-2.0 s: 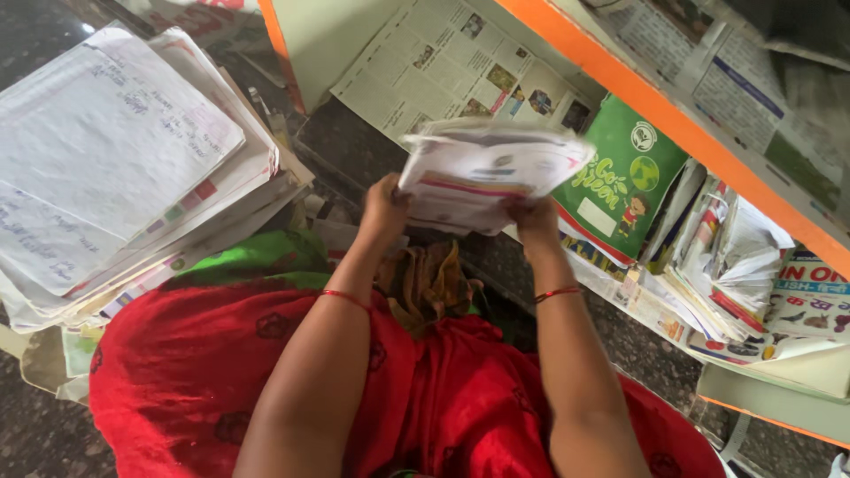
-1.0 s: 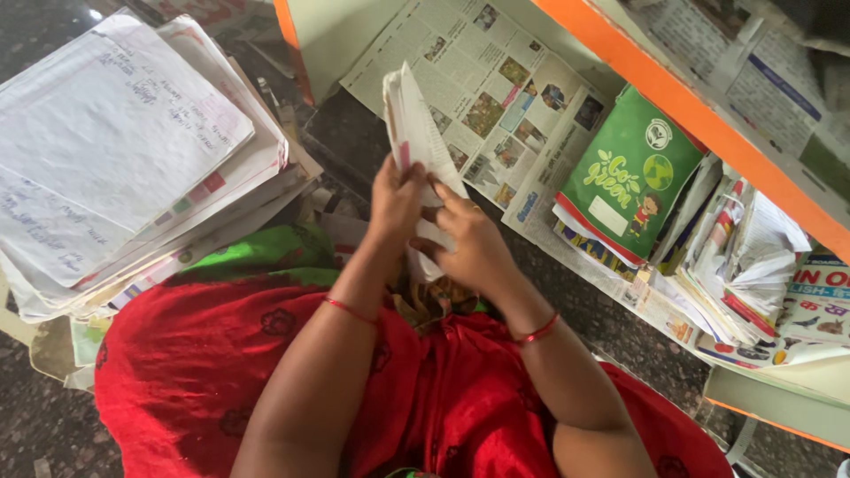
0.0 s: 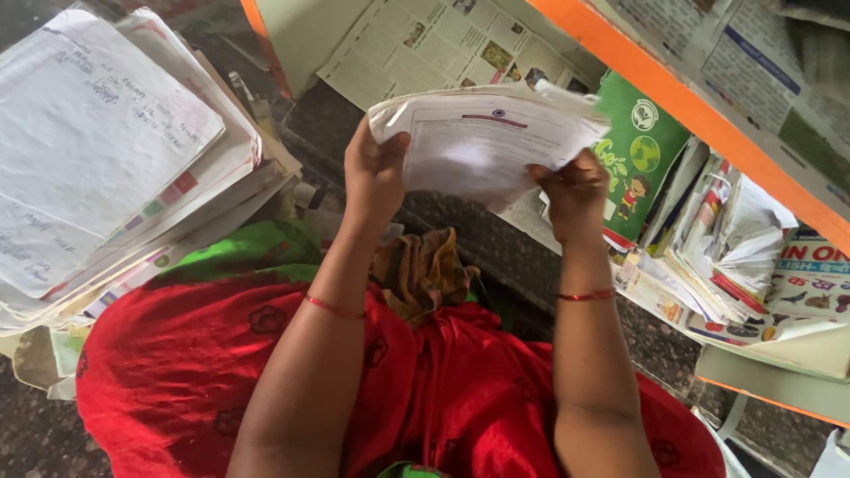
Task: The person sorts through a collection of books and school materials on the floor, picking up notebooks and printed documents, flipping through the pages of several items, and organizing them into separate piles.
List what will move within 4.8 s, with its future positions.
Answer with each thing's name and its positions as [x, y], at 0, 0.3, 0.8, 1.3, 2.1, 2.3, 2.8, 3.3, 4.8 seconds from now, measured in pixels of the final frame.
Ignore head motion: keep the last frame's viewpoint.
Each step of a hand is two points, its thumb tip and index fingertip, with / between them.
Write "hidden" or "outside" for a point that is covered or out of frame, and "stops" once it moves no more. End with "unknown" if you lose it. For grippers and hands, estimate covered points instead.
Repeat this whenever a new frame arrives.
worn booklet with pink and yellow stripes: [481, 143] [480, 154] [525, 171] [657, 166] [814, 289] [778, 274] [752, 259] [775, 263] [775, 263]
crumpled white paper booklet: [750, 236] [750, 236] [750, 236] [750, 236] hidden hidden hidden hidden [770, 286]
left hand: [404, 138]/[404, 116] [411, 196]/[404, 181] [450, 168]/[449, 157] [560, 192]/[543, 147] [575, 213]/[557, 181] [570, 207]/[549, 180] [568, 216]/[552, 186] [568, 213]/[554, 184] [603, 227]/[589, 202]
right hand: [531, 167]/[540, 146] [505, 203]/[510, 186] [596, 184]/[568, 171] [627, 207]/[632, 183] [801, 324]/[839, 293] [738, 302]/[749, 274] [735, 287]/[742, 261] [732, 273]/[767, 267] [783, 236]/[811, 227]

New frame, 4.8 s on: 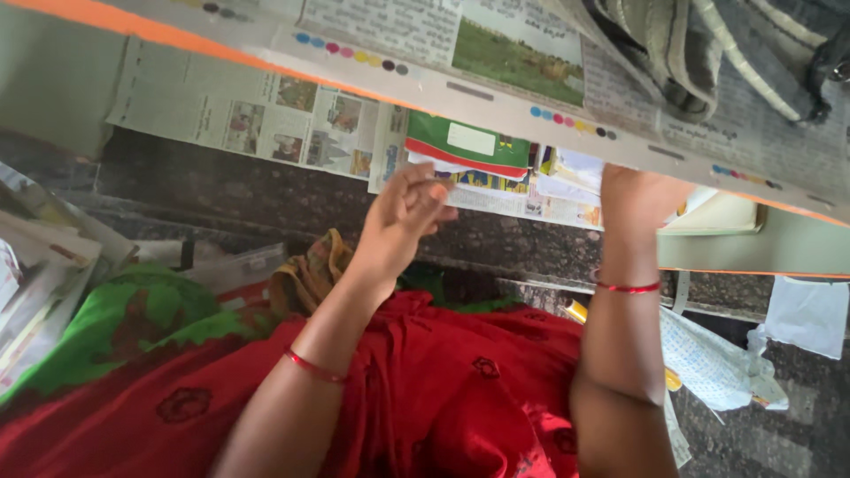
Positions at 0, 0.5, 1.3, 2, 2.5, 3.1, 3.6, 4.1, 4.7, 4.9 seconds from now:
crumpled white paper booklet: [635, 179] [358, 163] [352, 209] stops
white notebook with blue handwriting: [7, 272] [7, 272] [7, 272] [7, 272] [7, 272] outside [200, 184] [422, 157] [461, 162] [476, 164]
left hand: [442, 195]/[433, 170] [241, 169]/[247, 164] [375, 166]/[406, 161] [319, 178]/[268, 138] outside outside [119, 264]/[30, 220] [390, 168]/[390, 166] [479, 196]/[465, 174] [442, 178]/[445, 166]
right hand: [626, 127]/[645, 108] [403, 215]/[395, 194] [559, 141]/[566, 134] [423, 175]/[426, 144] [77, 322]/[35, 300] outside [342, 146]/[342, 124] [536, 185]/[507, 169] [637, 185]/[638, 175] [650, 162]/[653, 159]

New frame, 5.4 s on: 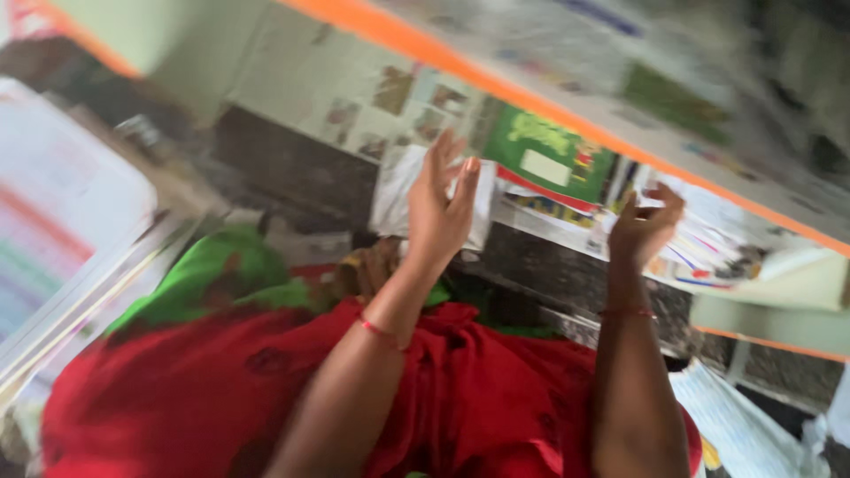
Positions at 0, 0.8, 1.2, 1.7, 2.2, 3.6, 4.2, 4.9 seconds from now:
rainbow-striped textbook with QR codes: [53, 226] outside outside [153, 174] [390, 183] [274, 253] [292, 242] [286, 243]
left hand: [474, 164]/[447, 132] outside outside [212, 179]/[123, 126] [347, 186]/[339, 169] [251, 161]/[297, 155] [249, 159]/[310, 143] [241, 161]/[299, 147]
right hand: [632, 194]/[650, 184] [124, 232]/[160, 203] [166, 202]/[186, 180] [401, 113]/[421, 106] [477, 194]/[478, 146] [305, 278]/[301, 238] [381, 199]/[382, 178] [409, 178]/[422, 182]

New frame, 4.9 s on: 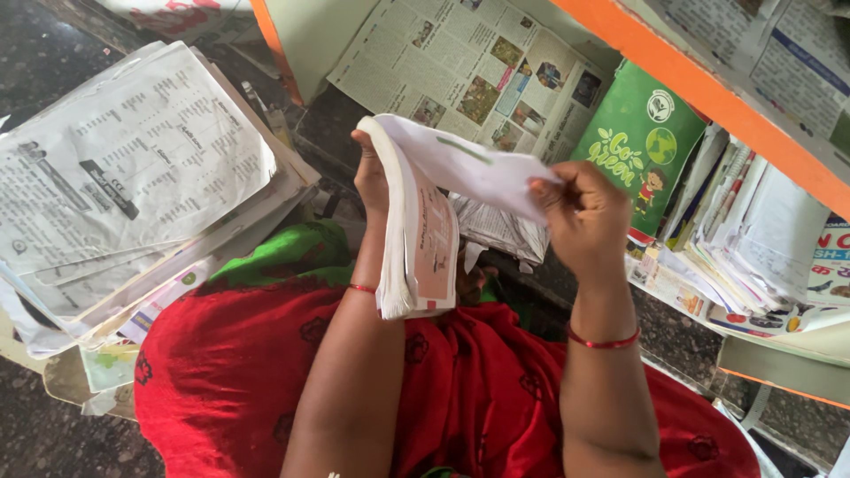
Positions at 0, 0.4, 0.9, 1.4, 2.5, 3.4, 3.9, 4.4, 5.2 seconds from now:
rainbow-striped textbook with QR codes: [422, 219] [403, 219] [414, 202] [526, 173] [521, 141] [684, 232] [732, 295] [748, 273] [772, 240]
left hand: [356, 135]/[407, 131] [332, 152]/[367, 133] [349, 134]/[387, 135] [460, 138]/[450, 127] [454, 154]/[442, 143] [688, 257]/[680, 189] [731, 263]/[713, 235] [676, 229]/[677, 232] [602, 188]/[594, 180]
right hand: [533, 178]/[541, 183] [427, 271]/[420, 257] [405, 293]/[421, 221] [613, 180]/[631, 141] [553, 184]/[562, 173] [741, 294]/[767, 256] [741, 299]/[777, 294] [760, 252]/[758, 251] [615, 222]/[616, 216]

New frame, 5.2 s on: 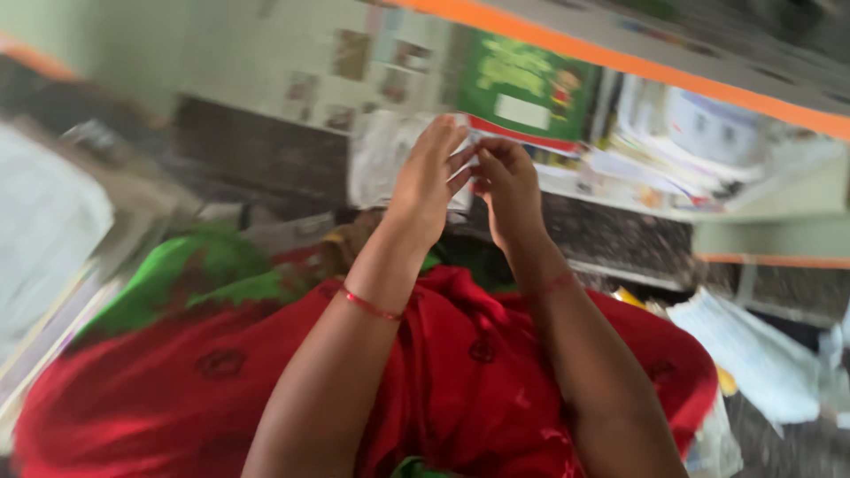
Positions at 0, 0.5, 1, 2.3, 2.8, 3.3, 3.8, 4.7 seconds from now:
black-and-white printed workbook: [40, 226] [40, 226] [13, 298] [321, 141] [236, 140] [225, 139] [218, 142] [286, 133]
left hand: [443, 122]/[450, 115] outside outside [206, 197]/[208, 186] [130, 199]/[135, 184] [135, 200]/[134, 192] [123, 201]/[126, 189] [235, 199]/[216, 170]
right hand: [483, 152]/[485, 145] [150, 242]/[147, 223] [37, 260]/[72, 234] [320, 154]/[334, 117] [320, 178]/[313, 132] [285, 190]/[302, 166] [329, 170]/[319, 153] [345, 156]/[347, 129]

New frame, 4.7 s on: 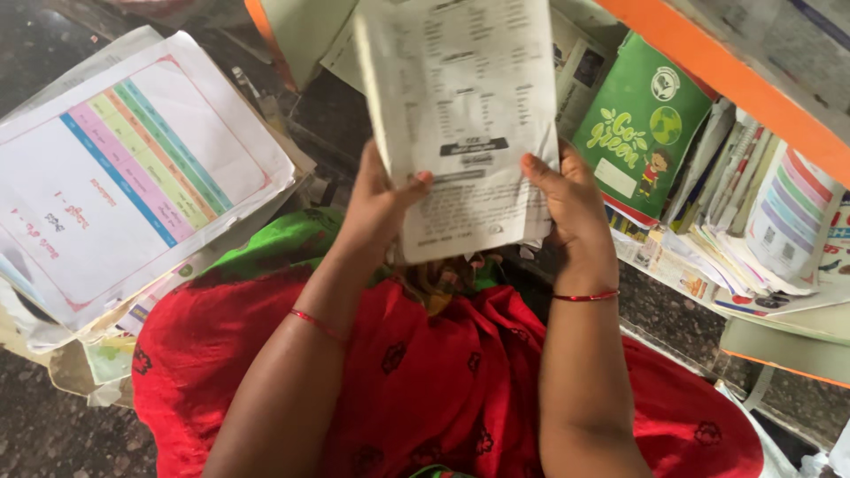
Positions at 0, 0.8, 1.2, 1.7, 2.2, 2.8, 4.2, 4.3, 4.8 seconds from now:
black-and-white printed workbook: [462, 122] [651, 160] [844, 283] [755, 259] [785, 224] stops
white workbook with multicolored table: [130, 179] [130, 179] [130, 179] [130, 179] [130, 179] [136, 196] [430, 71] [422, 70] [490, 143]
left hand: [423, 168]/[402, 137] [573, 202]/[551, 155] [654, 266]/[638, 241] [586, 224]/[578, 212] [498, 151]/[485, 133] [17, 222]/outside [404, 123]/[412, 114] [390, 125]/[406, 119] [425, 141]/[426, 146]
right hand: [523, 160]/[523, 136] [635, 220]/[636, 195] [818, 283]/[809, 268] [772, 265]/[779, 269] [618, 203]/[636, 187] [232, 204]/[259, 172] [534, 158]/[553, 138] [509, 168]/[527, 140] [573, 159]/[597, 130]

